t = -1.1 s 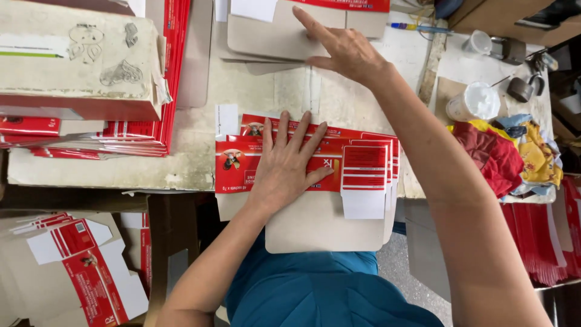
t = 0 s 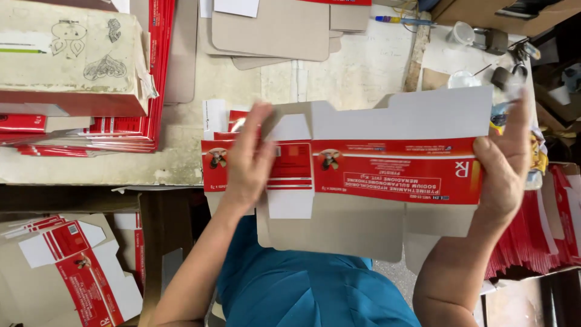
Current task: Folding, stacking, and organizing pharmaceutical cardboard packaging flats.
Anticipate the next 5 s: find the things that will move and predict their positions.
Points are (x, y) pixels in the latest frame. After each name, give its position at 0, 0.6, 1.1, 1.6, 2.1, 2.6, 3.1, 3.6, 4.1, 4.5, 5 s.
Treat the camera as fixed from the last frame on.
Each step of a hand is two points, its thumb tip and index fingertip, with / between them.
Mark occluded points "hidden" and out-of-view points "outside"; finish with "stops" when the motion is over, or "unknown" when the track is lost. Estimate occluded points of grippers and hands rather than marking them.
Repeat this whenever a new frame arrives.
red and white carton flat: (372, 173) (324, 175) (293, 167) (308, 163) (318, 159) (318, 157) (318, 159) (317, 164) (326, 172) (335, 179) (342, 179)
left hand: (274, 137)/(255, 99) (249, 143)/(265, 119) (242, 149)/(210, 111) (281, 144)/(255, 100) (300, 171)/(266, 124) (300, 171)/(267, 125) (302, 167)/(261, 142) (310, 163)/(300, 118) (326, 137)/(323, 124) (354, 182)/(340, 176) (365, 170)/(349, 157)
right hand: (485, 134)/(535, 88) (395, 150)/(426, 97) (348, 144)/(403, 105) (362, 141)/(414, 108) (390, 130)/(416, 93) (417, 127)/(400, 113) (292, 133)/(261, 112) (373, 139)/(414, 106) (362, 170)/(382, 104) (334, 139)/(321, 72) (334, 141)/(321, 77)

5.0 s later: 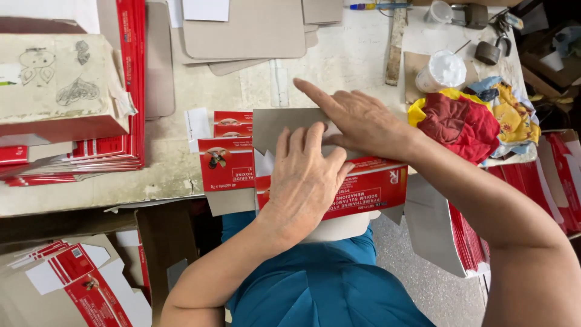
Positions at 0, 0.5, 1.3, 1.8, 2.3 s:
red and white carton flat: (329, 177) (330, 177) (291, 178) (294, 166) (290, 164)
left hand: (350, 166)/(334, 154) (347, 162)/(325, 152) (283, 156)/(273, 155) (315, 159)/(294, 112) (315, 159)/(293, 111)
right hand: (319, 139)/(297, 76) (339, 145)/(307, 72) (359, 124)/(379, 83) (278, 76)/(279, 9) (287, 45)/(261, 20)

